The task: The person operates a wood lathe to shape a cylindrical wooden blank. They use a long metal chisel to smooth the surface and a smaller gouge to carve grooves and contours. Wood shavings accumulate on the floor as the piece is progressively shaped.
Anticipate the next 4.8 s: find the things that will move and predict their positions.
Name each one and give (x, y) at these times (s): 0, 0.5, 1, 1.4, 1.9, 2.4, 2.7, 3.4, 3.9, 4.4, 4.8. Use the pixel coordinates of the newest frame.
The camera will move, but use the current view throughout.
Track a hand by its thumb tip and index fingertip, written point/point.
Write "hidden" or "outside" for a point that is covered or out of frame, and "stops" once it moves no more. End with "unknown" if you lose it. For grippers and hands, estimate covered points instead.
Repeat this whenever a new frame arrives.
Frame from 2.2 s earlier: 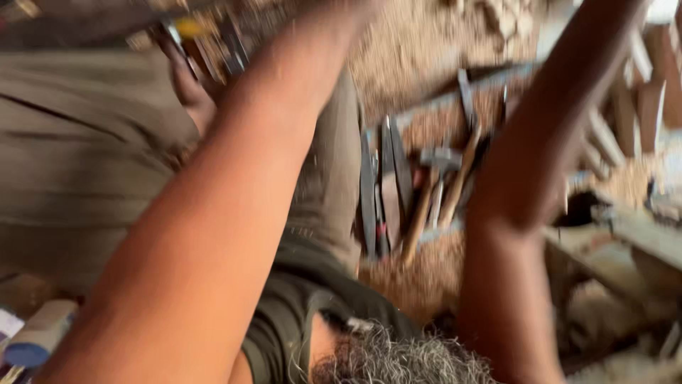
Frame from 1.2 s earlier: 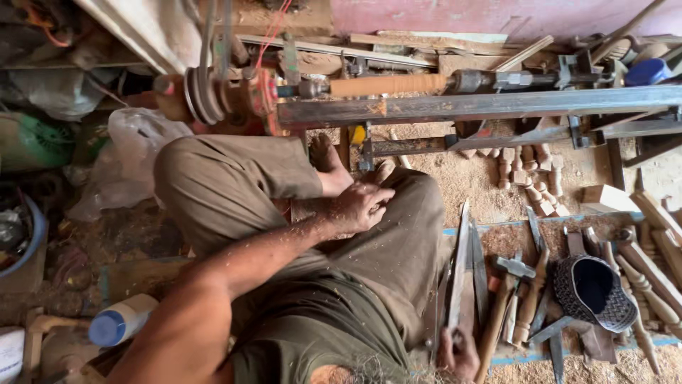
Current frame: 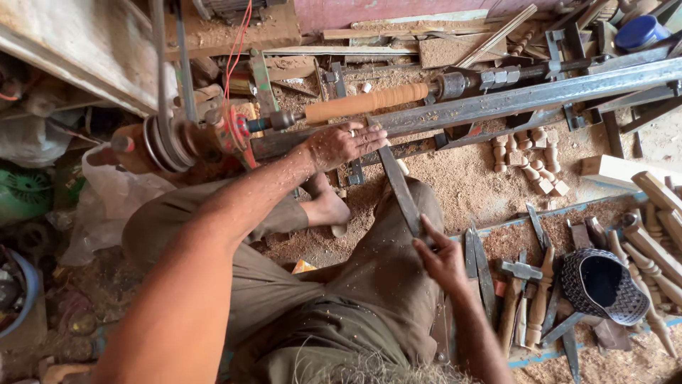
long flat metal chisel: (401, 189) (383, 190) (387, 190) (398, 182) (373, 196) (402, 178) (405, 177) (377, 187) (408, 178) (384, 186) (381, 184)
right hand: (415, 243)/(423, 216) (384, 250)/(398, 225) (388, 244)/(401, 216) (418, 241)/(419, 215) (364, 249)/(380, 225) (428, 238)/(427, 215) (432, 231)/(433, 208) (376, 250)/(391, 224) (447, 228)/(445, 204) (399, 249)/(410, 223) (394, 247)/(404, 222)

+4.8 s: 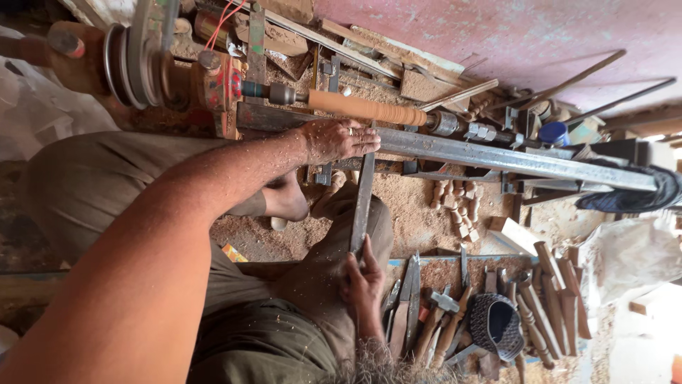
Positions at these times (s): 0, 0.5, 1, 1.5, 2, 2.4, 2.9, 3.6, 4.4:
long flat metal chisel: (363, 195) (396, 193) (370, 201) (362, 197) (376, 194) (350, 196) (370, 194) (337, 195) (370, 191)
left hand: (355, 138)/(381, 144) (356, 140)/(379, 140) (357, 145)/(373, 147) (354, 141)/(373, 143) (348, 141)/(372, 140) (343, 142)/(369, 142) (342, 140)/(365, 139) (333, 136)/(359, 139) (330, 132)/(361, 138)
right hand: (350, 257)/(364, 235) (416, 248)/(416, 225) (369, 269)/(377, 247) (352, 259)/(366, 236) (388, 252)/(392, 228) (334, 258)/(350, 235) (378, 254)/(384, 231) (317, 254)/(336, 230) (384, 248)/(385, 227)

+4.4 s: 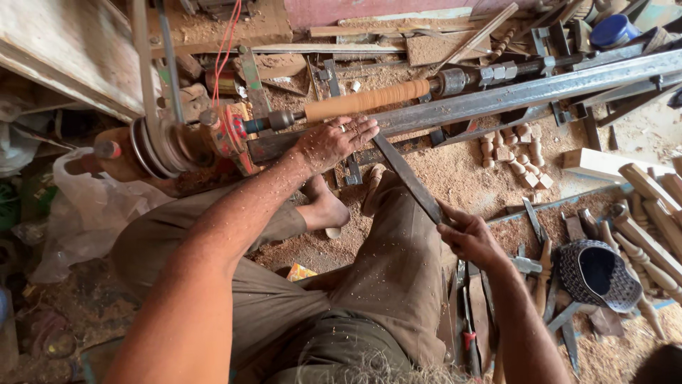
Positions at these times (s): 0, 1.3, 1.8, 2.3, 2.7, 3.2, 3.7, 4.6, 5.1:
long flat metal chisel: (406, 176) (385, 185) (406, 177) (396, 183) (387, 185) (412, 173) (387, 189) (372, 194) (367, 193)
left hand: (348, 133)/(379, 128) (356, 136)/(376, 128) (367, 137)/(384, 125) (364, 133)/(384, 124) (361, 133)/(382, 126) (366, 137)/(381, 124) (347, 149)/(377, 144) (346, 146)/(371, 144) (347, 142)/(375, 139)
right hand: (439, 228)/(434, 206) (394, 249)/(400, 221) (437, 237)/(437, 212) (413, 247)/(414, 219) (395, 251)/(401, 222) (452, 225)/(448, 200) (405, 249)/(412, 220) (381, 258)/(393, 227) (369, 259)/(383, 230)

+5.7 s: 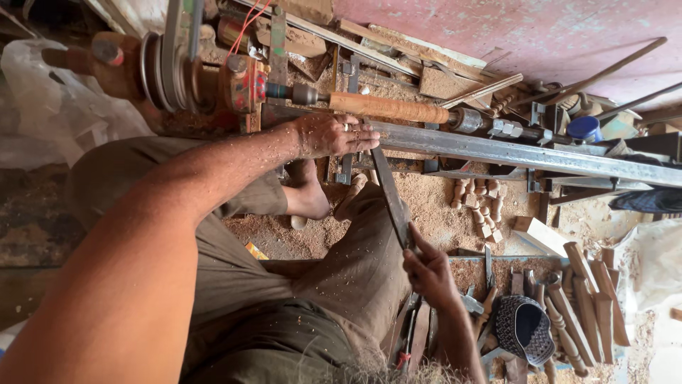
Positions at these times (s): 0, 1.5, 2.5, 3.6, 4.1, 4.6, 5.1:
long flat metal chisel: (390, 193) (374, 189) (373, 187) (375, 187) (345, 191) (377, 188) (359, 191)
left hand: (353, 137)/(379, 142) (337, 135)/(361, 136) (339, 134)/(361, 134) (330, 136)/(360, 134) (336, 136)/(362, 136) (343, 138)/(367, 134) (342, 136)/(366, 134)
right hand: (407, 253)/(407, 226) (389, 249)/(393, 220) (392, 244)/(392, 218) (393, 247)/(397, 219) (330, 257)/(349, 231) (396, 250)/(399, 224) (356, 259)/(366, 231)

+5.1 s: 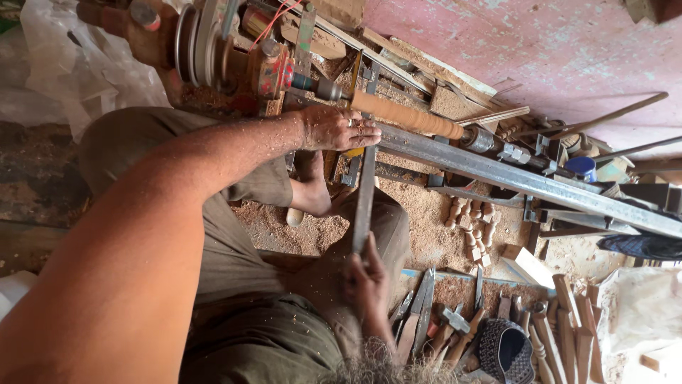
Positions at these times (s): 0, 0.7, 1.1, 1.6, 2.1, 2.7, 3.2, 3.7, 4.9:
long flat metal chisel: (365, 192) (380, 194) (358, 193) (370, 193) (352, 190) (371, 193) (355, 188) (445, 261) (353, 194)
left hand: (356, 136)/(380, 137) (357, 135)/(384, 139) (350, 133)/(381, 139) (355, 132)/(383, 136) (344, 124)/(378, 136) (353, 129)/(381, 137) (353, 127)/(382, 135) (405, 240)/(411, 231) (342, 140)/(372, 142)
right hand: (353, 259)/(366, 233) (384, 260)/(392, 235) (334, 256)/(354, 233) (362, 258)/(377, 233) (327, 251)/(347, 229) (369, 259)/(379, 236) (330, 251)/(349, 229) (468, 317)/(495, 301) (333, 263)/(355, 237)

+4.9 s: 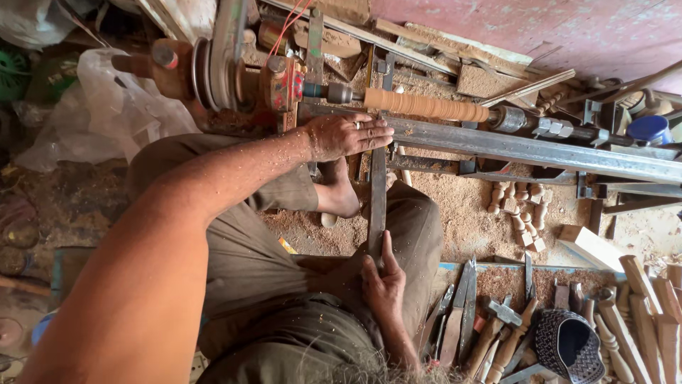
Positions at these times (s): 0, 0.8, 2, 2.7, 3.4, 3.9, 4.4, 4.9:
long flat metal chisel: (378, 192) (378, 191) (400, 184) (382, 188) (371, 189) (389, 189) (381, 190) (368, 191)
left hand: (361, 139)/(392, 137) (357, 135)/(389, 132) (351, 130)/(384, 128) (350, 131)/(379, 128) (350, 128)/(382, 128) (353, 127)/(385, 126) (350, 123)/(384, 126) (357, 123)/(389, 128)
right hand: (366, 262)/(386, 234) (368, 257)/(386, 229) (422, 245)/(423, 213) (388, 256)/(401, 226) (359, 259)/(380, 229) (398, 254)/(408, 223) (382, 257)/(395, 228) (352, 257)/(375, 229)

